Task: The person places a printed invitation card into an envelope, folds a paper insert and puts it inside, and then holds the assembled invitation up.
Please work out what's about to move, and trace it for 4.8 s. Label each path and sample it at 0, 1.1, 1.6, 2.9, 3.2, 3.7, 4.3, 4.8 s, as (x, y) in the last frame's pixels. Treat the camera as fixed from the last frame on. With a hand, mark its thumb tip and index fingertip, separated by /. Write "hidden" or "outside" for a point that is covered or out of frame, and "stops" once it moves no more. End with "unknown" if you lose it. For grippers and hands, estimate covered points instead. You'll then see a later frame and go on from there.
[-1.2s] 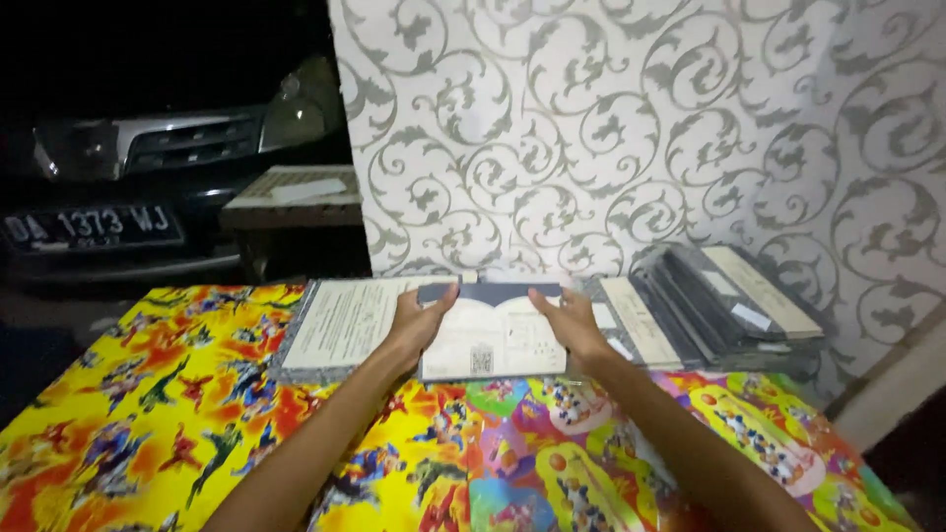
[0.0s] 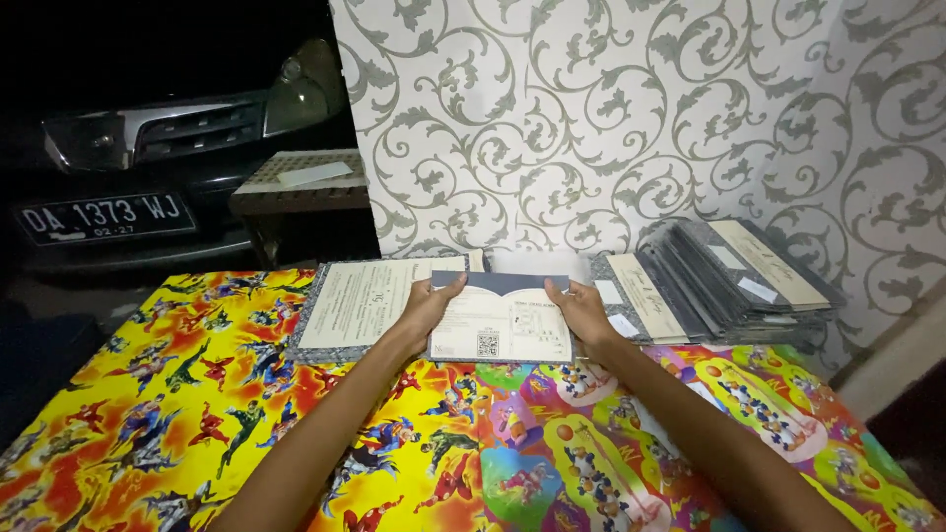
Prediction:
folded blue and cream invitation card: (500, 316) (499, 319) (501, 316) (536, 289) (532, 299) (514, 287) (508, 297) (500, 307)
left hand: (469, 277)/(465, 290) (471, 284)/(462, 295) (470, 283)/(464, 287) (474, 317)/(456, 286) (477, 327)/(482, 323) (484, 340)/(471, 349) (475, 337)/(475, 348) (472, 333)/(473, 356)
right hand: (544, 284)/(544, 293) (546, 286)/(553, 290) (537, 280)/(550, 287) (559, 282)/(558, 281) (554, 292)/(555, 291) (562, 304)/(558, 305) (554, 298)/(549, 308) (552, 311)/(543, 310)

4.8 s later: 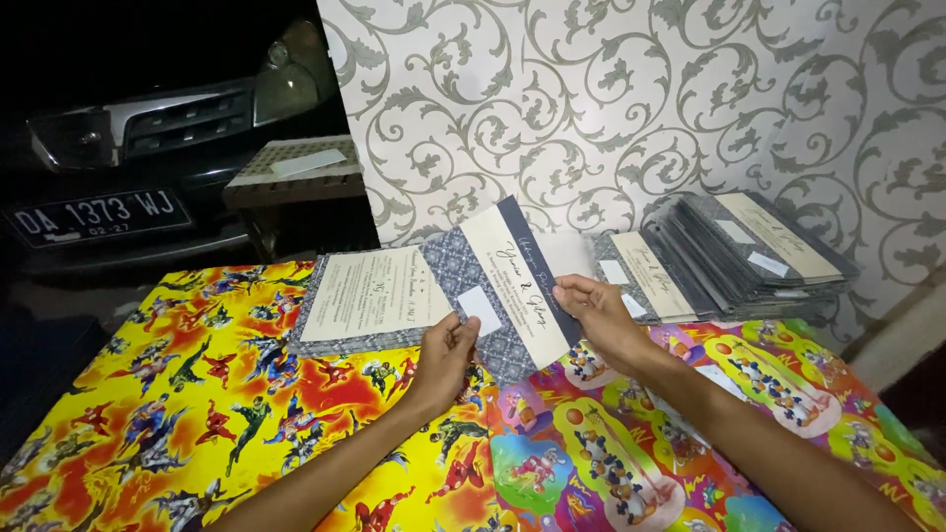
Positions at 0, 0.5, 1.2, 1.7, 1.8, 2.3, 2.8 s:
folded blue and cream invitation card: (503, 291) (505, 301) (504, 298) (490, 283) (507, 264) (545, 231) (527, 310)
left hand: (475, 319)/(477, 342) (477, 320)/(481, 353) (478, 319)/(482, 348) (464, 313)/(471, 340) (443, 308)/(437, 298) (492, 307)/(491, 276) (529, 277)/(521, 264)
right hand: (556, 293)/(547, 292) (564, 293)/(548, 294) (565, 290)/(550, 295) (561, 294)/(556, 301) (565, 280)/(564, 279) (609, 235)/(617, 234) (565, 284)/(576, 279)

